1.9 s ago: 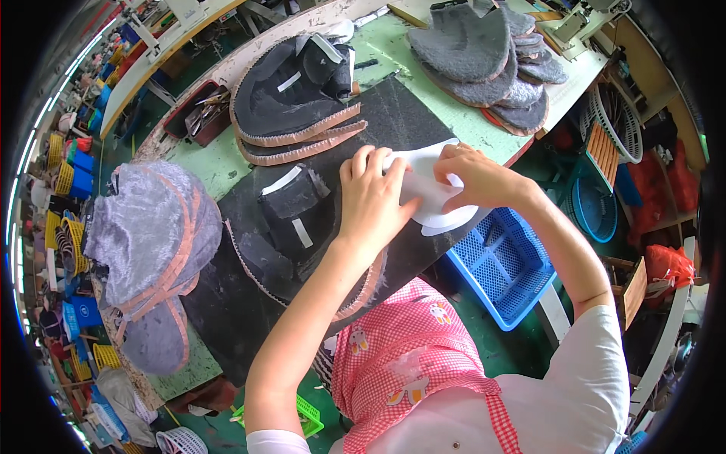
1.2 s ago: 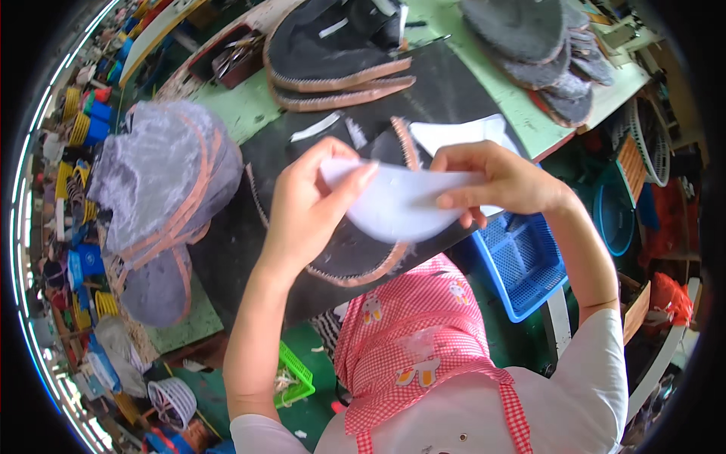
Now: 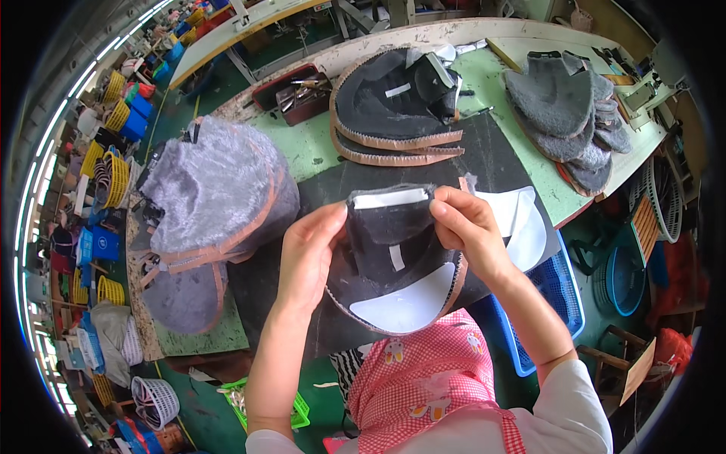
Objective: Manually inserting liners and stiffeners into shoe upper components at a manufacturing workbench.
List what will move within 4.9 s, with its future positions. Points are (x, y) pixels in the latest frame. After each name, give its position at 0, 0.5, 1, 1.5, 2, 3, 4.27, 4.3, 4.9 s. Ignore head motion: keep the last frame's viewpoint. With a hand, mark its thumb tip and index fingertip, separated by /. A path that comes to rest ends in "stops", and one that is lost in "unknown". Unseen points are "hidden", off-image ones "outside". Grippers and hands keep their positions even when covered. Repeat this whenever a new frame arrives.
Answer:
black shoe upper with grey fur lining: (394, 250) (384, 239) (408, 289) (410, 311) (405, 308) (420, 329) (413, 333) (409, 334) (412, 364)
left hand: (343, 215)/(355, 205) (345, 220)/(342, 209) (377, 241)/(378, 221) (382, 283)/(392, 257) (388, 281)/(385, 258) (411, 321)/(425, 253) (422, 332)/(401, 310) (417, 328)/(394, 308) (415, 322)/(382, 309)
right hand: (430, 209)/(423, 213) (412, 205)/(407, 200) (422, 231)/(411, 237) (418, 274)/(416, 257) (416, 271)/(416, 257) (455, 310)/(455, 305) (452, 314)/(446, 270) (453, 314)/(450, 267) (428, 359)/(408, 342)

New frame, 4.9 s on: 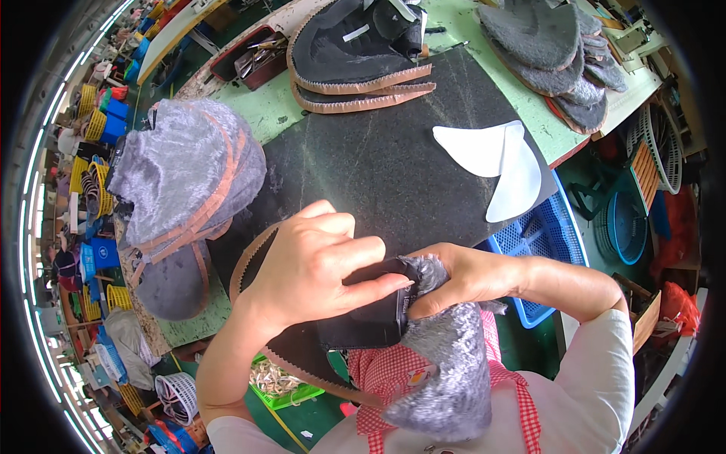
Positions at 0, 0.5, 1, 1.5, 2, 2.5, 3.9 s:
black shoe upper with grey fur lining: (399, 329) (394, 347) (406, 358) (397, 351) (397, 309) (380, 298) (355, 264)
left hand: (396, 282)/(355, 270) (378, 344)/(377, 328) (375, 366)/(383, 346) (373, 350)/(380, 331) (353, 312)/(355, 243) (336, 312)/(378, 251) (322, 284)/(348, 246)
right hand: (415, 323)/(393, 304) (410, 337)/(398, 320) (423, 341)/(401, 341) (413, 335)/(378, 320) (417, 316)/(387, 283) (394, 308)/(371, 274) (399, 272)/(406, 210)

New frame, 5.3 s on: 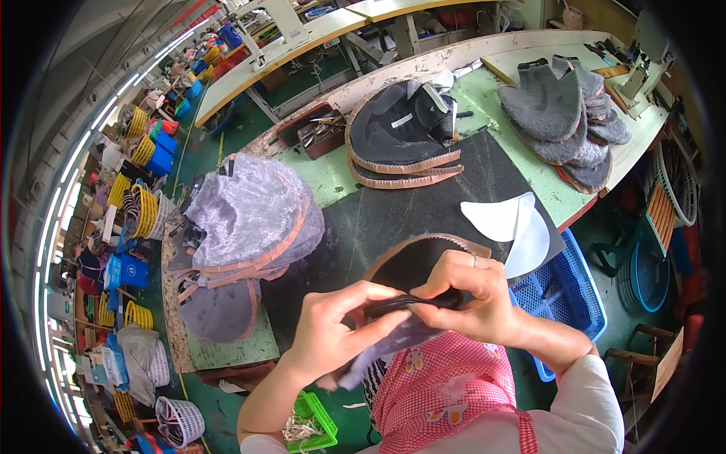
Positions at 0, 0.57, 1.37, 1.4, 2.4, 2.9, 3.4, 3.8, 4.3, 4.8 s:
black shoe upper with grey fur lining: (403, 297) (402, 333) (405, 284) (406, 284) (289, 236) (253, 203) stops
black shoe upper with grey fur lining: (400, 125) (400, 125) (400, 125) (400, 125) (400, 125) (393, 160) (399, 261) (372, 256) (394, 269) (394, 269)
white crescent stiffener: (530, 238) (530, 238) (530, 238) (530, 238) (530, 238) (530, 238) (524, 251) (575, 188) (495, 206) (431, 254)
white crescent stiffener: (491, 218) (491, 218) (491, 218) (491, 218) (491, 218) (491, 218) (491, 218) (507, 210) (406, 191) (494, 196)
left hand: (398, 312)/(398, 295) (393, 301)/(392, 287) (355, 271)/(352, 249) (361, 275)/(358, 251) (209, 230)/(203, 231) (359, 166)/(358, 137) (409, 250)/(417, 207) (470, 272)/(473, 231) (414, 198)/(431, 201) (358, 224)/(396, 254)
right hand: (417, 312)/(419, 295) (428, 297)/(428, 282) (442, 264)/(449, 233) (442, 266)/(448, 234) (445, 207)/(439, 175) (404, 163)/(397, 142) (526, 283)/(516, 250) (591, 179)/(585, 170) (543, 175)/(537, 173) (486, 243)/(485, 240)

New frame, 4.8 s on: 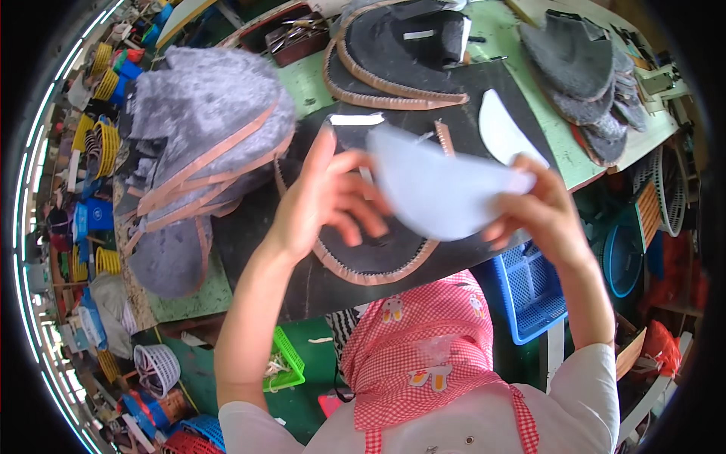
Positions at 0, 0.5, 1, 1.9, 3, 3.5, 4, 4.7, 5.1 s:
black shoe upper with grey fur lining: (374, 221) (374, 221) (382, 186) (407, 223) (430, 270) (400, 218) (412, 218) (333, 67) (282, 67)
black shoe upper with grey fur lining: (403, 48) (403, 48) (403, 48) (403, 48) (403, 48) (403, 48) (403, 48) (403, 48) (428, 9)
white crescent stiffener: (440, 190) (384, 238) (389, 242) (399, 289) hidden hidden hidden hidden hidden
left hand: (349, 138)/(392, 183) (346, 235)/(332, 241) (362, 166)/(342, 153) (356, 195)/(354, 185) (393, 243)/(397, 214) (346, 170)/(339, 170) (407, 254)/(400, 197) (253, 46)/(246, 21) (288, 85)/(276, 48)
right hand: (512, 190)/(508, 185) (421, 225)/(436, 225) (406, 155)/(410, 147) (441, 177)/(441, 172) (435, 219)/(433, 211) (453, 208)/(462, 209) (443, 202)/(462, 171) (486, 63)/(489, 66) (464, 43)/(484, 29)

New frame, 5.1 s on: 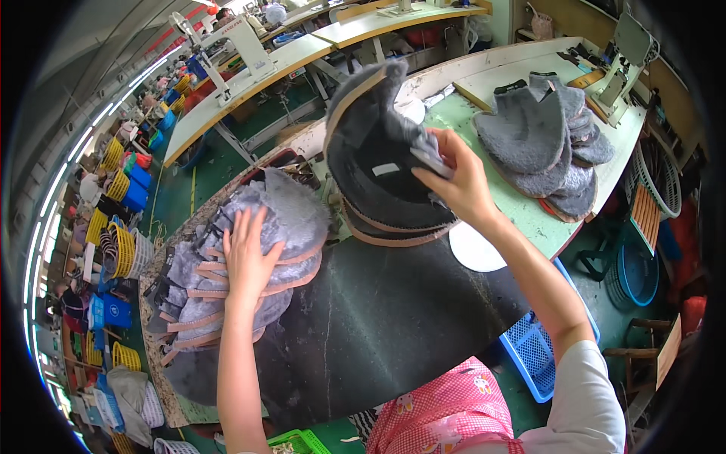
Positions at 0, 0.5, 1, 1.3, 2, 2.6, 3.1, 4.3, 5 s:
black shoe upper with grey fur lining: (276, 221) (287, 207) stops
black shoe upper with grey fur lining: (380, 153) (364, 240) (373, 344) (390, 345) (390, 345) (390, 345) (390, 345) (371, 337) (406, 378)
black shoe upper with grey fur lining: (391, 227) (390, 206) (416, 175) stops
white crescent stiffener: (474, 249) (468, 241) (463, 236) (459, 275) (428, 323) (360, 344) (396, 374) (402, 381) hidden
white crescent stiffener: hidden hidden hidden (462, 281) (434, 334) (460, 257) stops
left hand: (283, 240)/(267, 208) (349, 254)/(358, 256) (333, 305)/(322, 277) (405, 324)/(399, 304) (417, 325)/(437, 333) (327, 361)/(342, 374) (347, 374)/(344, 380) (338, 330)/(335, 322) (379, 347)/(378, 329)
right hand: (417, 177)/(431, 156) (419, 227)/(409, 192) (480, 252)/(492, 215) (484, 295)/(483, 276) (439, 334)/(435, 335) (481, 260)/(487, 227) (411, 359)/(416, 354) (395, 302)/(389, 297) (410, 320)/(402, 313)

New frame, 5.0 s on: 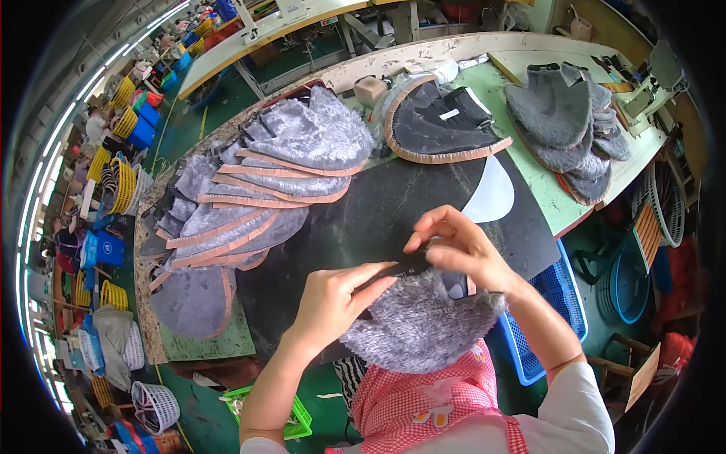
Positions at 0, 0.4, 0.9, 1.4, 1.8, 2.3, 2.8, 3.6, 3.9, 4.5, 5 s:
black shoe upper with grey fur lining: (415, 318) (417, 325) (413, 321) (415, 322) (397, 276) (407, 287) (349, 206) (307, 120) stops
black shoe upper with grey fur lining: (442, 121) (442, 121) (442, 121) (442, 121) (442, 121) (442, 121) (442, 121) (429, 222) (392, 248) (388, 257) (391, 256)
white crescent stiffener: (491, 194) (491, 194) (491, 194) (491, 194) (491, 194) (491, 194) (491, 194) (491, 194) (484, 198) (396, 306) (391, 308)
left hand: (390, 281)/(390, 262) (389, 306)/(389, 288) (402, 307)/(395, 283) (405, 299)/(393, 292) (343, 249)/(342, 263) (390, 304)/(398, 271) (291, 187)/(266, 158) (423, 141)/(411, 123) (408, 309)/(418, 265) (354, 296)/(350, 303) (353, 248)/(336, 232)
right hand: (429, 251)/(421, 243) (420, 290)/(415, 273) (423, 290)/(421, 279) (423, 292)/(422, 277) (439, 249)/(450, 252) (430, 271)/(451, 248) (444, 167)/(439, 154) (504, 126)/(499, 111) (492, 188)/(494, 152) (426, 289)/(440, 292) (419, 222)/(429, 219)

